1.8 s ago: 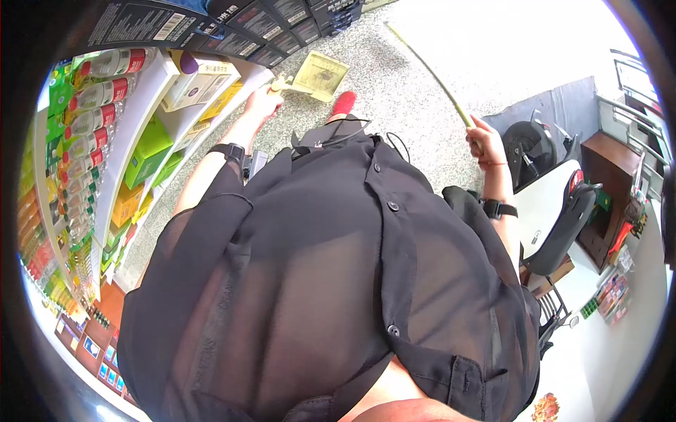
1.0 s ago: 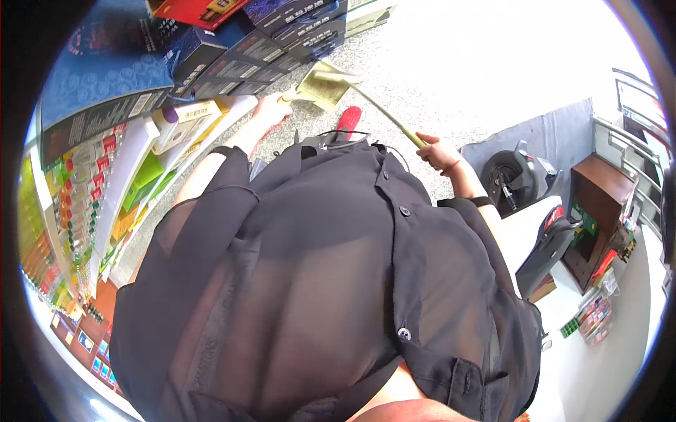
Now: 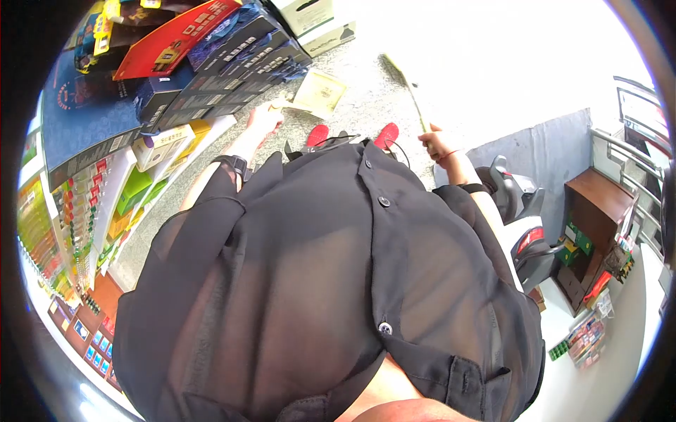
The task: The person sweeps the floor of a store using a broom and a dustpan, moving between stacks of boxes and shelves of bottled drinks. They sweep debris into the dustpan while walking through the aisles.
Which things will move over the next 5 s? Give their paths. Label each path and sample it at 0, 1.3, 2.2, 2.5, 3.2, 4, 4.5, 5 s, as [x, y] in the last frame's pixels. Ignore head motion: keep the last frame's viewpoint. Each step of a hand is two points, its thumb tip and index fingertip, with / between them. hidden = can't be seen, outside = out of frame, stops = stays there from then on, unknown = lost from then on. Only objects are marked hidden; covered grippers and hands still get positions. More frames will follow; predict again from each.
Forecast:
yellow-green long-handled dustpan: [315, 95] [405, 50] [422, 7] outside outside outside outside outside
yellow-green broom: [411, 93] [484, 61] [514, 10] outside outside outside outside hidden
left hand: [282, 117]/[284, 107] [382, 70]/[381, 63] [411, 23]/[406, 20] [425, 15]/[419, 12] outside outside outside outside
right hand: [420, 138]/[424, 135] [504, 95]/[501, 92] [534, 31]/[532, 31] [518, 19]/[509, 13] outside outside unknown

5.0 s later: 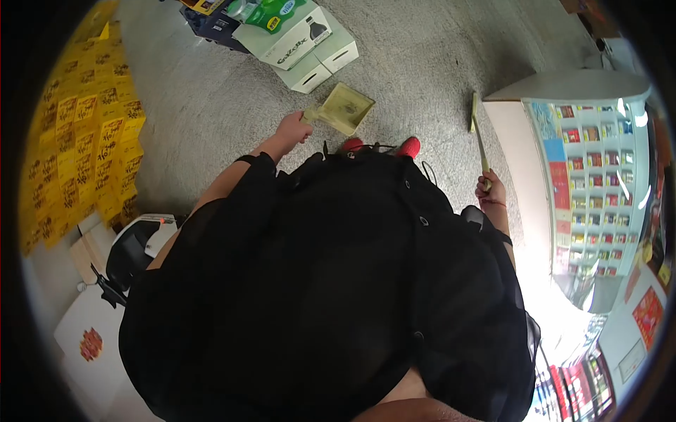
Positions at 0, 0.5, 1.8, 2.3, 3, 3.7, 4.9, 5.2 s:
yellow-green long-handled dustpan: [342, 110] [387, 105] [442, 25] [454, 8] outside outside outside outside
yellow-green broom: [480, 141] [436, 117] [487, 32] [528, 10] outside outside hidden hidden
left hand: [310, 130]/[310, 125] [369, 122]/[365, 118] [427, 36]/[422, 36] [437, 18]/[432, 18] outside outside outside outside
right hand: [485, 171]/[485, 167] [481, 157]/[472, 140] [527, 59]/[514, 52] [562, 38]/[553, 34] [568, 20]/[556, 16] outside unknown

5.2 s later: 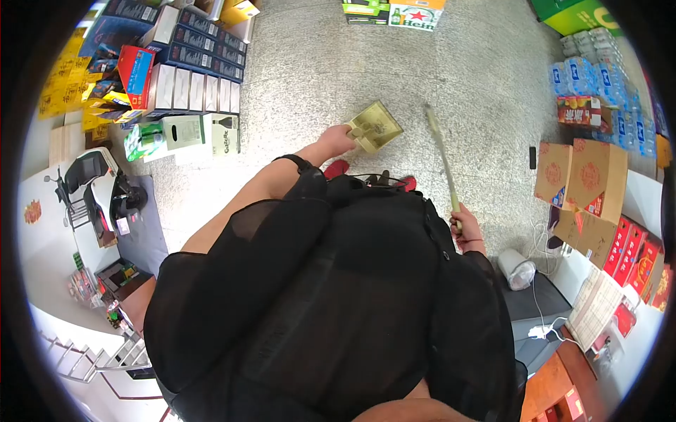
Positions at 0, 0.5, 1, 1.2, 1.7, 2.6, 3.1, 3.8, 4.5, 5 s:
yellow-green long-handled dustpan: [373, 128] [418, 143] [457, 145] [471, 137] [499, 117] [528, 111] [550, 106] [565, 109] [577, 90] [581, 81]
yellow-green broom: [445, 161] [470, 187] [518, 228] [521, 205] [528, 168] [558, 158] [586, 147] [588, 140] [607, 132] [600, 113]
left hand: [350, 144]/[351, 138] [391, 147]/[389, 141] [429, 141]/[430, 134] [448, 137]/[446, 134] [481, 112]/[479, 108] [515, 103]/[510, 100] [537, 99]/[532, 96] [557, 102]/[552, 99] [569, 82]/[565, 81] [574, 76]/[570, 74]
right hand: [453, 213]/[454, 202] [494, 249]/[492, 234] [514, 249]/[513, 250] [517, 238]/[517, 238] [545, 222]/[538, 212] [562, 197]/[560, 192] [595, 184]/[588, 177] [599, 170]/[591, 163] [608, 146]/[606, 145] [613, 141]/[605, 138]

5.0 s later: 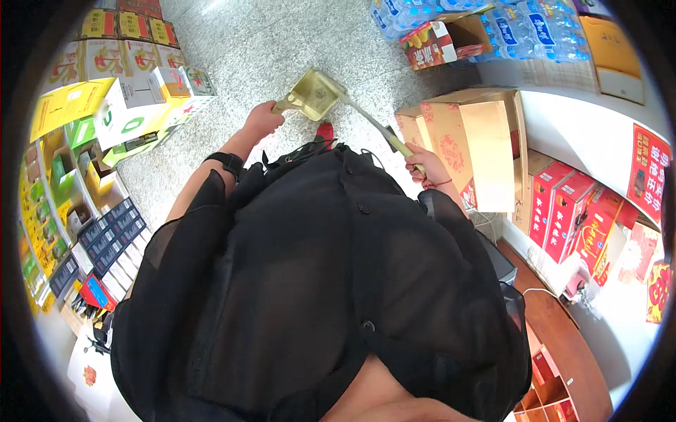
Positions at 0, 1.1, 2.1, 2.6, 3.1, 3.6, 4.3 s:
yellow-green long-handled dustpan: [311, 96] [305, 62] [239, 53] [214, 59] [203, 38] [200, 25] [195, 21]
yellow-green broom: [371, 119] [364, 45] [279, 22] outside outside outside outside
left hand: [280, 119]/[282, 114] [277, 87]/[275, 85] [228, 79]/[227, 81] [209, 97]/[208, 97] [204, 71]/[202, 74] [203, 55]/[202, 59] [192, 55]/[190, 56]
right hand: [409, 159]/[405, 145] [420, 58]/[406, 53] [327, 9]/[322, 10] outside outside outside outside

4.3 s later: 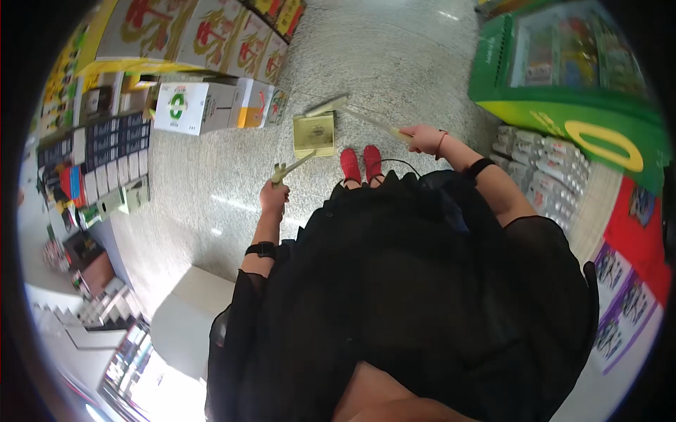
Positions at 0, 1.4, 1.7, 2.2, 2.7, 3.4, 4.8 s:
yellow-green long-handled dustpan: [313, 138] [450, 114] [457, 108] [447, 87] [404, 39] [341, 5] outside
yellow-green broom: [363, 118] [494, 156] [492, 156] [512, 161] [446, 66] [454, 29] outside
left hand: [286, 189]/[284, 183] [405, 115]/[405, 110] [419, 107]/[419, 103] [409, 80]/[407, 78] [380, 35]/[380, 34] [306, 20]/[308, 19] [295, 12]/[291, 14]
right hand: [410, 150]/[396, 133] [489, 199]/[492, 183] [495, 221]/[499, 209] [501, 185]/[501, 186] [472, 112]/[469, 106] [459, 39]/[461, 41] outside

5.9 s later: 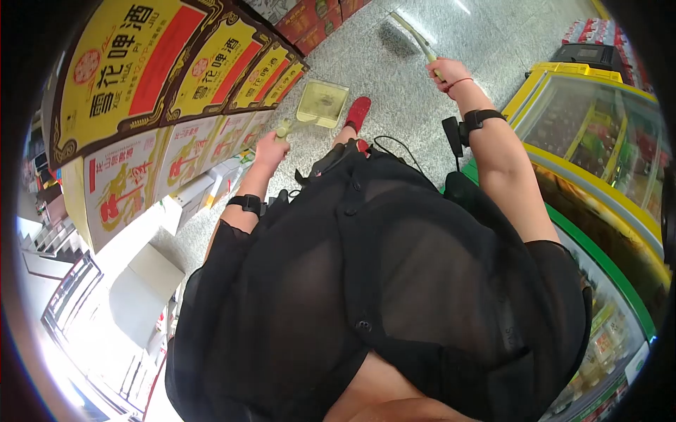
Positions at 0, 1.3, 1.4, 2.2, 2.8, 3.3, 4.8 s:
yellow-green long-handled dustpan: [319, 107] [339, 35] [340, 35] [396, 30] [461, 37] [490, 44] outside
yellow-green broom: [420, 44] outside outside [479, 76] [503, 80] [524, 104] [535, 35]
left hand: [287, 145]/[286, 139] [305, 73]/[304, 69] [305, 72]/[305, 68] [350, 37]/[353, 33] [425, 29]/[426, 28] [463, 28]/[462, 27] outside
right hand: [428, 67]/[431, 68] [430, 13]/[434, 14] [427, 23]/[430, 23] [497, 135]/[498, 124] [505, 119]/[506, 119] [520, 153]/[517, 146] [536, 53]/[537, 55]

